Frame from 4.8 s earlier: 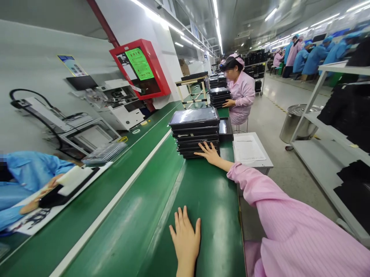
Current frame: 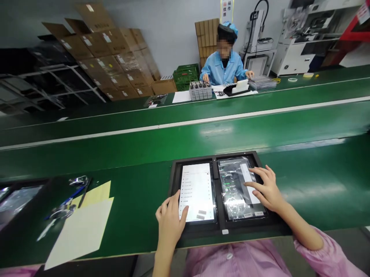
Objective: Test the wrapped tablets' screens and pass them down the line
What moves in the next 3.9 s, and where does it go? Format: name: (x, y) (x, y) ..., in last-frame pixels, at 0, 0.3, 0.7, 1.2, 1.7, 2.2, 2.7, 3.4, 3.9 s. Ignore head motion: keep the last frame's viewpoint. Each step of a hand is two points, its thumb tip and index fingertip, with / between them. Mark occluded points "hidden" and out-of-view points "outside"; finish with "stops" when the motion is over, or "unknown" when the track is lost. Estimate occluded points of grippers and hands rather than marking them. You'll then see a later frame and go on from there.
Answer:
left hand: (184, 205)/(180, 191) (188, 208)/(181, 190) (178, 205)/(178, 192) (182, 209)/(177, 204) (187, 208)/(181, 194) (208, 167)/(208, 167) (209, 167)/(205, 169) (201, 162)/(203, 167) (207, 156)/(210, 162)
right hand: (250, 189)/(243, 186) (242, 197)/(236, 191) (245, 191)/(239, 186) (247, 186)/(241, 180) (249, 185)/(248, 174) (241, 158)/(239, 159) (240, 162)/(239, 164) (245, 156)/(240, 162) (251, 153)/(248, 158)

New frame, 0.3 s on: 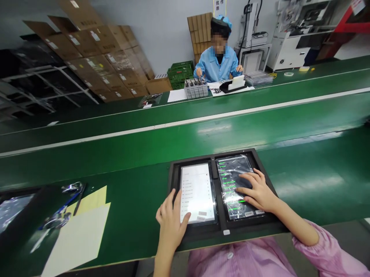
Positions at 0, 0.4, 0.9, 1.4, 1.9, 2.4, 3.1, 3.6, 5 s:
left hand: (188, 210)/(180, 192) (178, 208)/(177, 195) (182, 212)/(176, 207) (187, 210)/(180, 197) (207, 167)/(207, 167) (207, 168)/(204, 169) (199, 163)/(202, 167) (205, 156)/(208, 162) (198, 164)/(203, 163)
right hand: (242, 197)/(236, 190) (245, 190)/(239, 185) (247, 185)/(241, 178) (248, 184)/(247, 173) (240, 157)/(238, 157) (239, 161)/(238, 162) (244, 154)/(239, 160) (250, 151)/(247, 155) (250, 157)/(242, 152)

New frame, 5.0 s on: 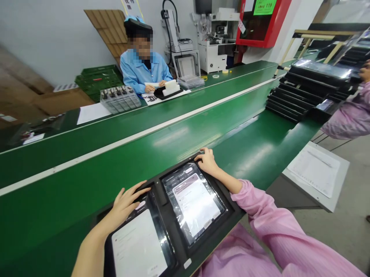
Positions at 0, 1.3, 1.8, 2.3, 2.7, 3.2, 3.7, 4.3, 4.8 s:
right hand: (200, 161)/(191, 160) (191, 164)/(193, 164) (180, 169)/(186, 163) (186, 177)/(189, 166) (195, 165)/(194, 163) (204, 189)/(201, 193) (213, 175)/(206, 172) (216, 176)/(206, 173) (216, 176)/(205, 168)

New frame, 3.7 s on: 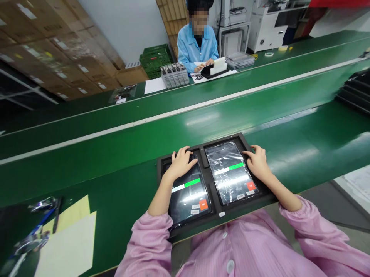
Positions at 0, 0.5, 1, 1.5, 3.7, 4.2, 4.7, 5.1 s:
left hand: (196, 160)/(193, 155) (201, 164)/(195, 153) (197, 161)/(193, 153) (188, 161)/(189, 157) (155, 161)/(129, 158) (149, 164)/(125, 160) (145, 163)/(140, 161) (146, 165)/(146, 165)

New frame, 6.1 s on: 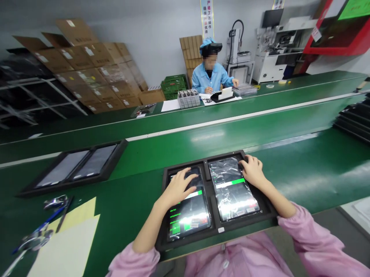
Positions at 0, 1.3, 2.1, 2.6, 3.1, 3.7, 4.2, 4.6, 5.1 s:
black foam tray with two wrapped tablets: (212, 195) (209, 193) (209, 193) (275, 144) (308, 153) (302, 150) stops
black foam tray with two wrapped tablets: (78, 166) (78, 166) (78, 166) (100, 161) (123, 156) (192, 176) (206, 192) stops
right hand: (246, 170)/(240, 166) (246, 168)/(239, 162) (247, 166)/(243, 153) (313, 161)/(338, 160) (362, 176)/outside (232, 190)/(234, 175) (230, 194)/(229, 178) (232, 191)/(227, 181) (229, 200)/(223, 189)

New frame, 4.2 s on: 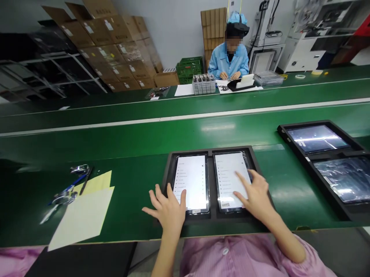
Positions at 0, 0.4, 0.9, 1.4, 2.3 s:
left hand: (179, 190)/(167, 186) (184, 197)/(172, 182) (179, 196)/(156, 189) (182, 193)/(170, 185) (194, 178)/(191, 176)
right hand: (236, 190)/(237, 174) (239, 189)/(234, 177) (234, 197)/(229, 184) (240, 183)/(238, 176) (232, 169)/(229, 162)

